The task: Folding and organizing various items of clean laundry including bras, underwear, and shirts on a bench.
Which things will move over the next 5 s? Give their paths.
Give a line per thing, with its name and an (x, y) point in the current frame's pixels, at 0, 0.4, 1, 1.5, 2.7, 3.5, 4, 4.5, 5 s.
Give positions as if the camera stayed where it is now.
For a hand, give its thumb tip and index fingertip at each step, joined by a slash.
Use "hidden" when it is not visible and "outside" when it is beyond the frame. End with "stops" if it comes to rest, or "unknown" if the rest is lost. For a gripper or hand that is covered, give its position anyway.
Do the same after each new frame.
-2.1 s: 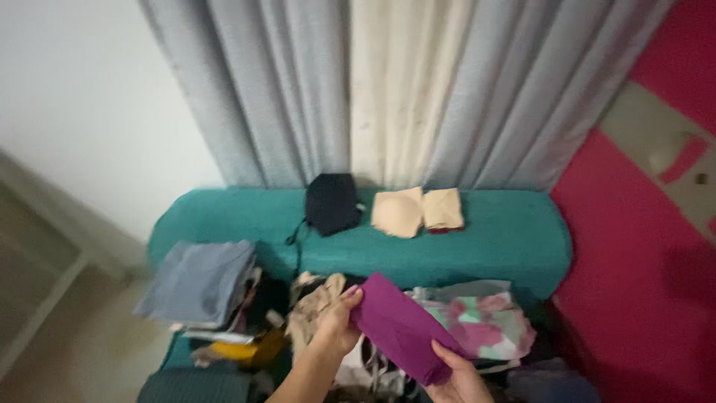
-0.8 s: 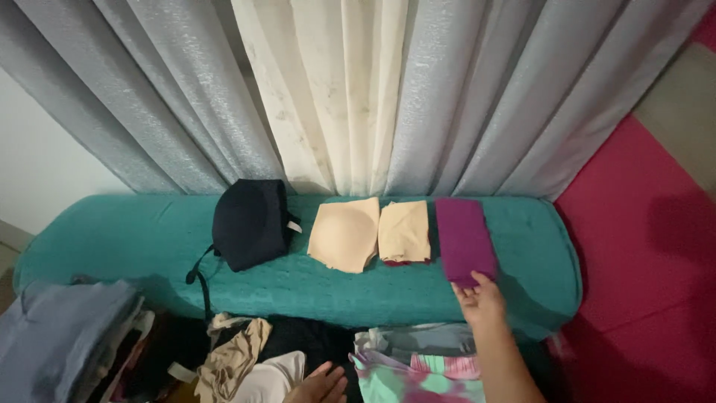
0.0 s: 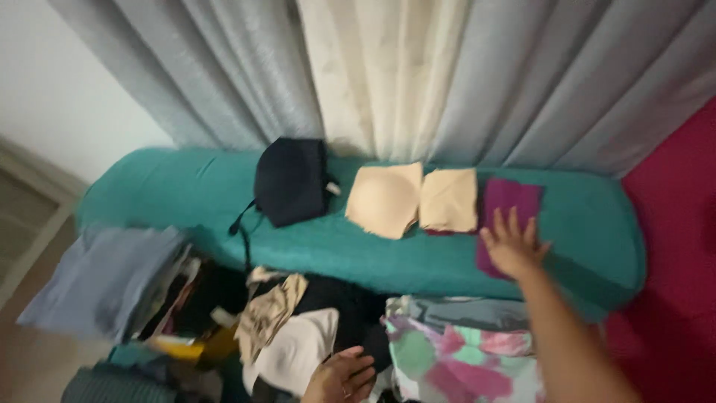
beige underwear: (268, 315) (268, 315) (276, 293) (220, 392) outside outside outside outside outside
left hand: (348, 355)/(356, 351) (294, 373)/(301, 363) (255, 306)/(253, 300) (203, 345)/(226, 329) (164, 384)/(210, 398) outside (42, 389)/outside outside/(21, 368) outside
right hand: (482, 231)/(497, 210) (422, 308)/(423, 287) outside/(365, 401) (252, 376)/(285, 322) outside outside outside outside outside

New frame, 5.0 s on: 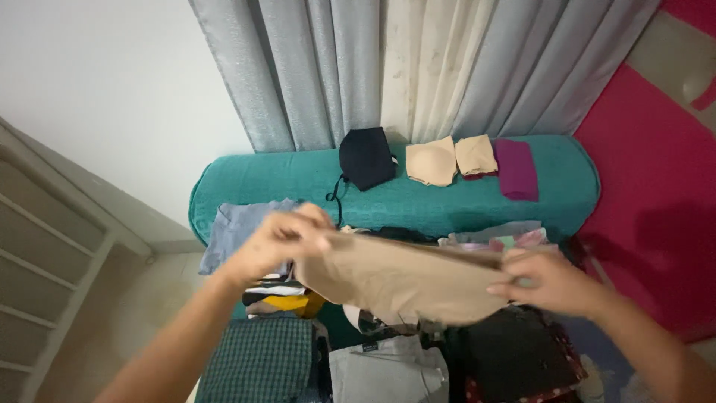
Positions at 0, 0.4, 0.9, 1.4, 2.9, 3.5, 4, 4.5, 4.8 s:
beige underwear: (403, 278) (419, 289) (424, 243) (405, 280) (400, 380) (395, 373) (394, 368) (390, 357) (407, 356)
left hand: (325, 248)/(325, 251) (328, 272)/(317, 254) (332, 240)/(324, 235) (317, 272)/(319, 268) outside/(340, 399) (362, 396)/(365, 389) (368, 399)/(376, 382) (375, 361)/(366, 350) (383, 351)/(371, 346)
right hand: (493, 296)/(519, 287) (508, 262)/(510, 256) (515, 250)/(520, 243) (496, 295)/(492, 288) outside/(463, 400) (421, 398)/(418, 391) outside/(400, 383) (404, 359)/(405, 352) (390, 383)/(383, 366)

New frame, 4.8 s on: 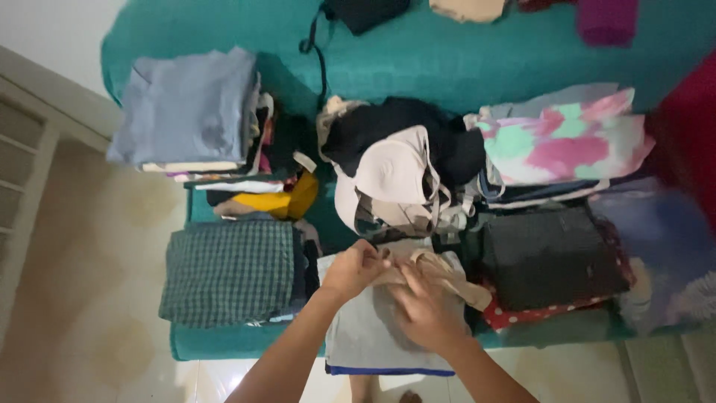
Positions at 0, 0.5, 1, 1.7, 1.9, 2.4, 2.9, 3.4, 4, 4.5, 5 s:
beige underwear: (420, 271) (399, 246) (455, 289) (484, 201) (474, 225) (573, 167) (573, 119) (554, 128) (492, 138) (468, 98) (540, 100)
left hand: (388, 265)/(372, 258) (414, 297)/(402, 267) (414, 381)/(477, 397) (449, 228)/(427, 219) (416, 189)/(399, 177) (597, 165)/(597, 117) (647, 93)/(622, 87) (563, 142)/(560, 76) (471, 141)/(496, 124) (445, 57)/(440, 51) (578, 114)/(577, 74)
right hand: (397, 304)/(388, 284) (414, 262)/(407, 248) (486, 211)/(471, 189) (480, 216)/(453, 176) (540, 200)/(508, 161) (558, 137)/(571, 98) (552, 107)/(575, 32) (550, 129)/(525, 100) (524, 161)/(475, 74) (522, 59)/(460, 88) (531, 79)/(506, 79)

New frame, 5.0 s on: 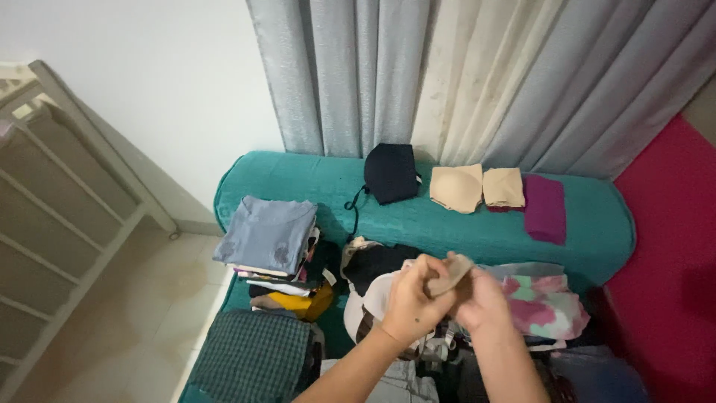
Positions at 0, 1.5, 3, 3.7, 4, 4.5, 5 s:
beige underwear: (450, 275) (470, 280) (463, 315) (358, 331) (333, 316) hidden hidden
pale pink bra: (376, 299) (376, 299) (376, 299) (376, 299) (376, 299) (385, 282) (402, 266)
left hand: (448, 288)/(443, 274) (466, 305)/(448, 287) (449, 307)/(443, 326) (342, 344)/(345, 336) (327, 319)/(318, 313) (358, 310)/(359, 301) (411, 274)/(412, 273)
right hand: (457, 260)/(446, 257) (492, 261)/(483, 260) (482, 280)/(480, 280) (428, 309)/(416, 307) (424, 334)/(412, 329) (444, 367)/(427, 366) (418, 296)/(438, 256)

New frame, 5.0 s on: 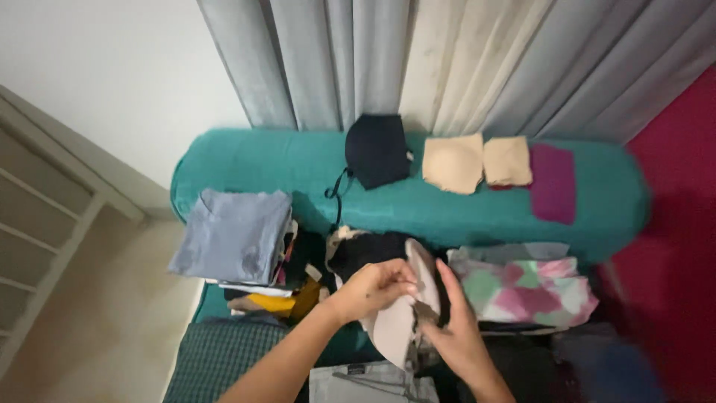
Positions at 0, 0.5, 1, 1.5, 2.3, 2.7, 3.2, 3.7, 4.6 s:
pale pink bra: (403, 311) (440, 353) (475, 305) (501, 317) (559, 290) (551, 311) (561, 294) (525, 305) (507, 326)
left hand: (413, 289)/(413, 285) (447, 260)/(430, 243) (433, 332)/(421, 279) (443, 359)/(443, 351) (366, 326)/(364, 337) (358, 307)/(360, 316) (388, 339)/(372, 339) (423, 357)/(426, 350) (423, 360)/(439, 321)
right hand: (422, 313)/(444, 264) (443, 314)/(421, 298) (517, 254)/(489, 242) (531, 255)/(505, 244) (607, 205)/(582, 202) (583, 227)/(566, 225) (604, 221)/(578, 221) (559, 259)/(526, 247) (530, 283)/(499, 264)

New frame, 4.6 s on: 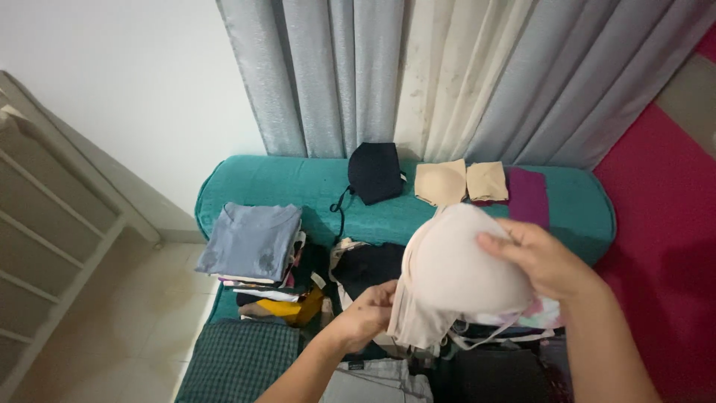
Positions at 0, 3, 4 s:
pale pink bra: (461, 263) (445, 160) (445, 172)
black padded bra: (369, 269) (369, 269) (399, 267)
left hand: (407, 313)/(422, 288) (428, 178)/(402, 190) (357, 287)/(359, 300)
right hand: (482, 241)/(464, 235) (460, 352)/(451, 354) (416, 338)/(407, 345)

